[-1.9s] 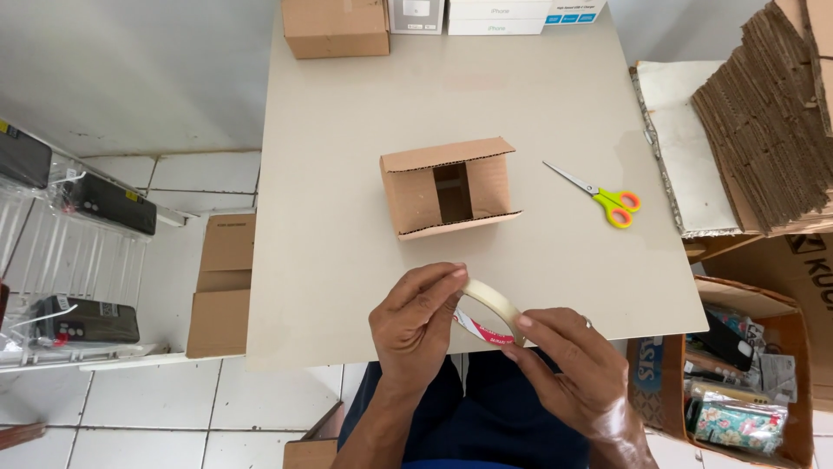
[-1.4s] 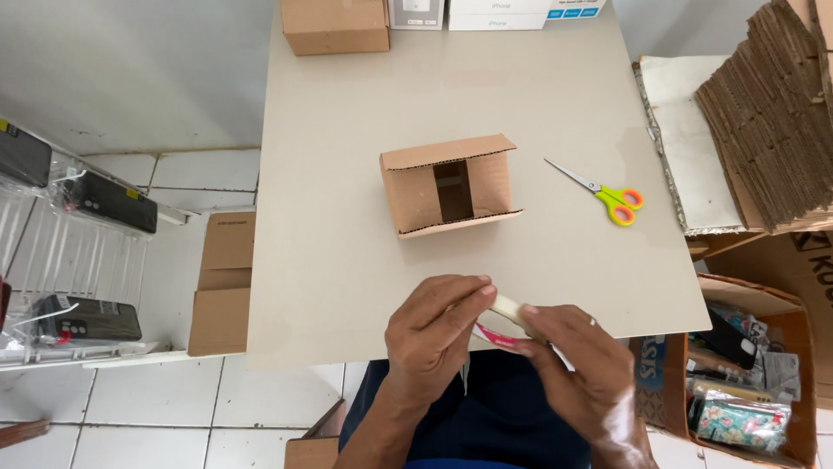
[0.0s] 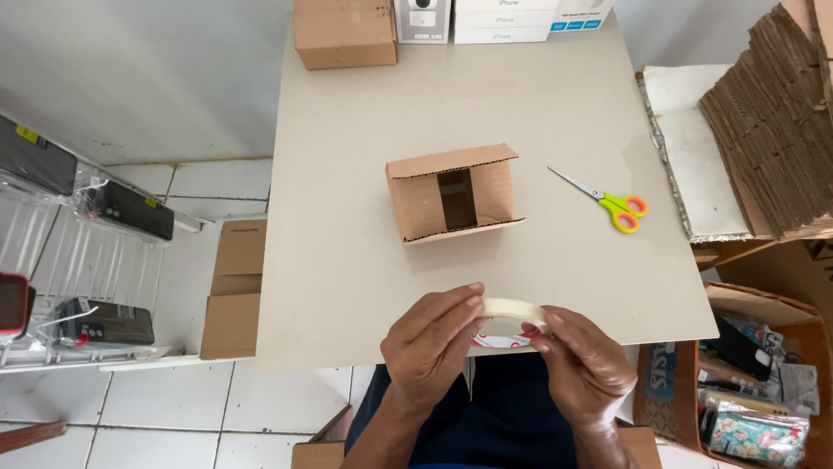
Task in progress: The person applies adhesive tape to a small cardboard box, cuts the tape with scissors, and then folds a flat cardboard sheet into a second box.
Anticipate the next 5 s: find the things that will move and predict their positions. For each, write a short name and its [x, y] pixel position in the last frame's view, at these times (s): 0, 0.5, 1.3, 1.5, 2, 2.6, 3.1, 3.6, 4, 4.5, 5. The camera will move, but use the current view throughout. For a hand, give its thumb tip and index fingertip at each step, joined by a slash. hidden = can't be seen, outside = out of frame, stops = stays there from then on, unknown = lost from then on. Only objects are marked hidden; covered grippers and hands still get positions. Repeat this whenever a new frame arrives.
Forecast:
roll of clear adhesive tape: [505, 323] [500, 318] [507, 309] [501, 321] [494, 340] [489, 340] [467, 329] [475, 334] [468, 329] [463, 326] [461, 327]
left hand: [486, 314]/[478, 301] [490, 310]/[486, 299] [478, 313]/[469, 294] [486, 310]/[486, 297] [480, 313]/[478, 310] [487, 313]/[491, 298] [451, 296]/[448, 271] [457, 298]/[455, 284] [457, 295]/[457, 277] [440, 289]/[445, 275] [439, 293]/[439, 279]
right hand: [533, 337]/[551, 320] [524, 331]/[522, 304] [544, 315]/[550, 293] [519, 329]/[516, 310] [501, 347]/[512, 332] [501, 336]/[505, 330] [492, 345]/[506, 326] [497, 347]/[513, 335] [491, 345]/[502, 332] [485, 351]/[501, 336] [483, 348]/[487, 312]

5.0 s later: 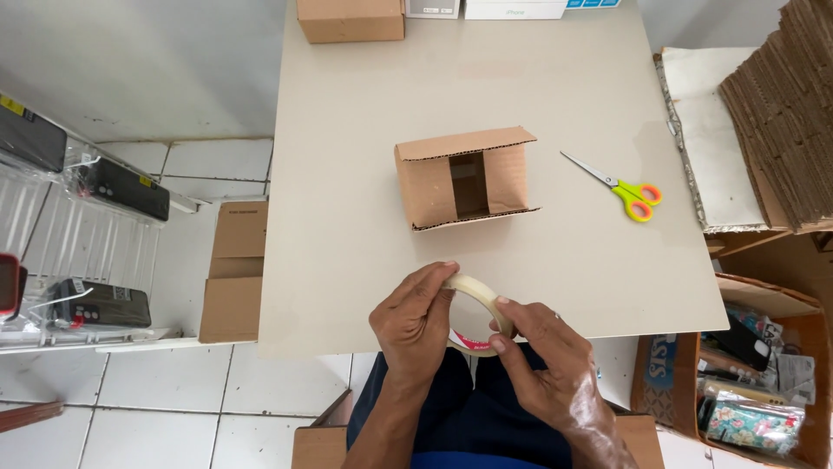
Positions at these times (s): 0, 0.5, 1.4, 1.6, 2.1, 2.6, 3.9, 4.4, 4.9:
roll of clear adhesive tape: [474, 315] [476, 318] [481, 358] [481, 362] [485, 368] [478, 382] [482, 393] stops
left hand: [450, 280]/[452, 265] [450, 284]/[456, 269] [484, 365]/[489, 348] [477, 370]/[477, 356] [474, 379]/[492, 358] [483, 378]/[453, 358] [485, 389]/[460, 385] [483, 389]/[477, 379] [487, 385]/[483, 370]
right hand: [496, 337]/[502, 300] [495, 344]/[501, 310] [513, 350]/[519, 323] [512, 354]/[513, 330] [519, 359]/[518, 333] [505, 381]/[503, 347] [512, 391]/[506, 340] [507, 391]/[499, 339] [508, 389]/[502, 331]

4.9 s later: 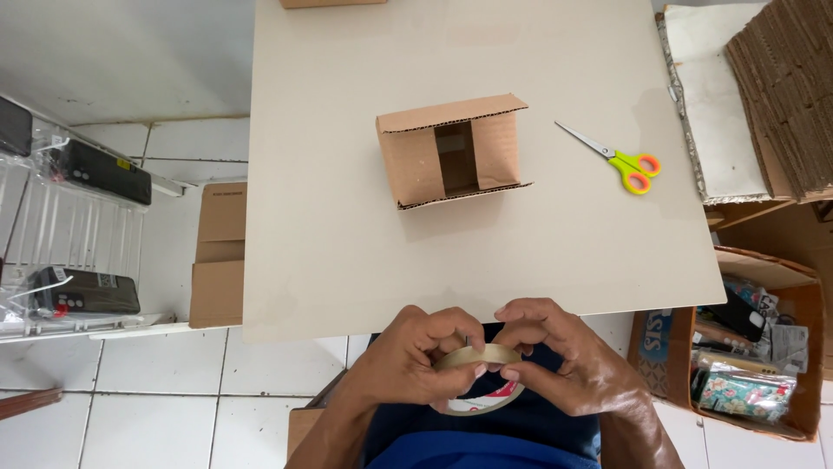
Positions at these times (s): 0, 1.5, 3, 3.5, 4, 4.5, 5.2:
roll of clear adhesive tape: [478, 379] [467, 355] [482, 363] [497, 354] [490, 358] [497, 353] [490, 309]
left hand: [483, 370]/[479, 356] [479, 345]/[452, 328] [486, 358]/[489, 344] [493, 356]/[438, 367] [487, 363]/[482, 347] [494, 357]/[491, 345] [503, 351]/[475, 264]
right hand: [506, 373]/[499, 314] [495, 364]/[481, 305] [511, 343]/[513, 318] [518, 341]/[524, 320] [517, 349]/[525, 327] [520, 339]/[527, 319] [531, 296]/[514, 291]

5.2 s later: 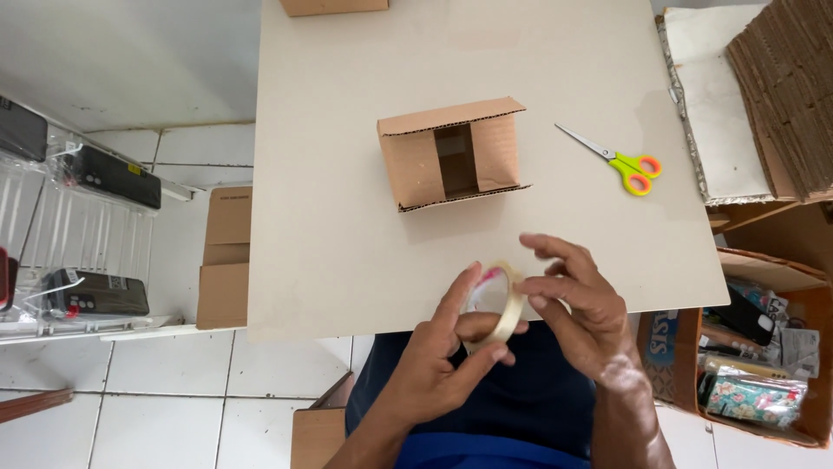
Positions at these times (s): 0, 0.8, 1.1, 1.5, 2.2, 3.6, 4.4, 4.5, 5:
roll of clear adhesive tape: [491, 307] [491, 252] [498, 246] [515, 232] [507, 193] [510, 197] [524, 198] [531, 192] [545, 212]
small brown cardboard box with flaps: [452, 155] [452, 155] [452, 155] [452, 155] [445, 134] [440, 122] stops
left hand: [504, 349]/[476, 262] [515, 289]/[488, 227] [519, 282]/[493, 219] [528, 259]/[506, 197] [522, 220]/[492, 154] [513, 206]/[504, 158] [554, 159]/[551, 149] [548, 155]/[549, 144] [545, 150]/[551, 146]
right hand: [532, 295]/[515, 290] [521, 261]/[524, 259] [523, 258]/[526, 250] [534, 238]/[537, 234] [526, 194]/[524, 188] [523, 183]/[522, 186] [539, 149]/[534, 145] [583, 136]/[608, 74] [536, 205]/[530, 166]

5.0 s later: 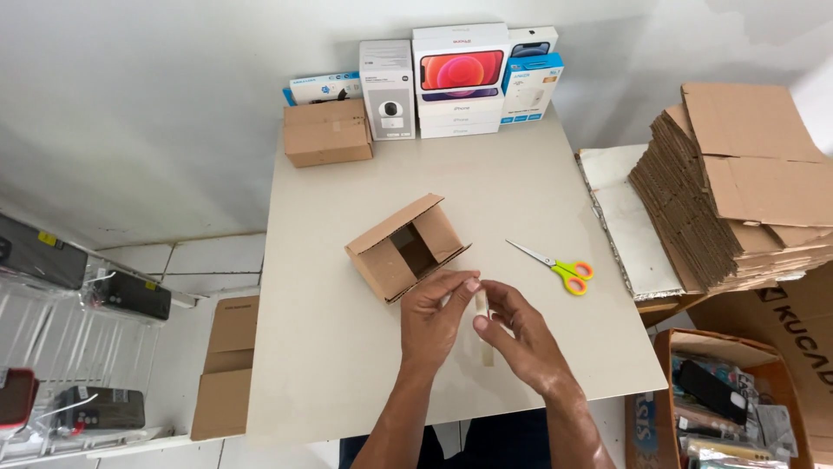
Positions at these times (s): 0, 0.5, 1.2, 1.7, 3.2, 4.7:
roll of clear adhesive tape: [484, 326] [489, 323] [480, 330] [501, 305] [459, 274] [496, 285]
small brown cardboard box with flaps: [406, 248] [406, 248] [406, 248] [412, 238] [419, 242] [440, 261]
left hand: [476, 282]/[481, 278] [488, 294]/[493, 283] [476, 318]/[470, 307] [411, 299]/[391, 217] [378, 261]/[400, 233] [435, 293]/[434, 261]
right hand: [478, 319]/[475, 286] [488, 318]/[487, 282] [489, 314]/[482, 330] [512, 285]/[507, 294] [465, 237]/[458, 243] [478, 253]/[475, 260]

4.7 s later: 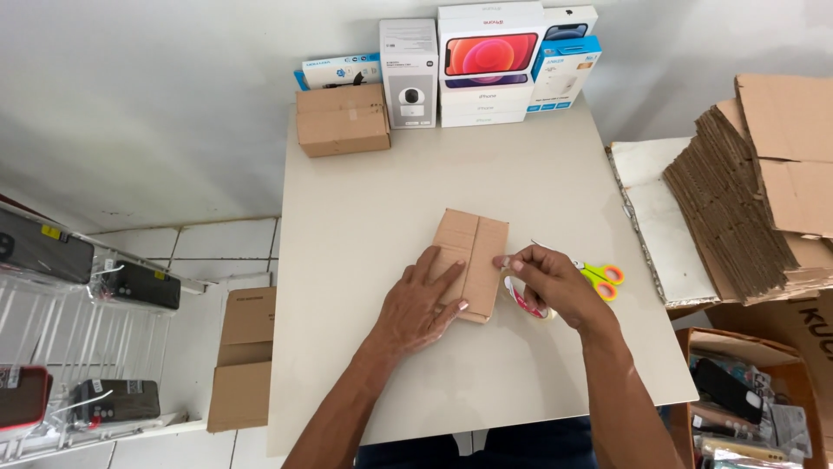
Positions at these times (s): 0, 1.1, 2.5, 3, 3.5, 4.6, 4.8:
roll of clear adhesive tape: [530, 294] [530, 278] [535, 269] [520, 265] [529, 259] [533, 239] [533, 239]
left hand: [463, 300]/[461, 265] [455, 266]/[459, 258] [474, 251]/[472, 256] [467, 247]/[469, 253] [463, 246]/[464, 250] [457, 246]/[461, 247] [456, 249]/[460, 250]
right hand: [512, 260]/[507, 267] [494, 255]/[493, 259] [489, 253]/[495, 257] [499, 275]/[487, 251] [515, 263]/[507, 254] [518, 255]/[496, 259] [518, 256]/[493, 259]

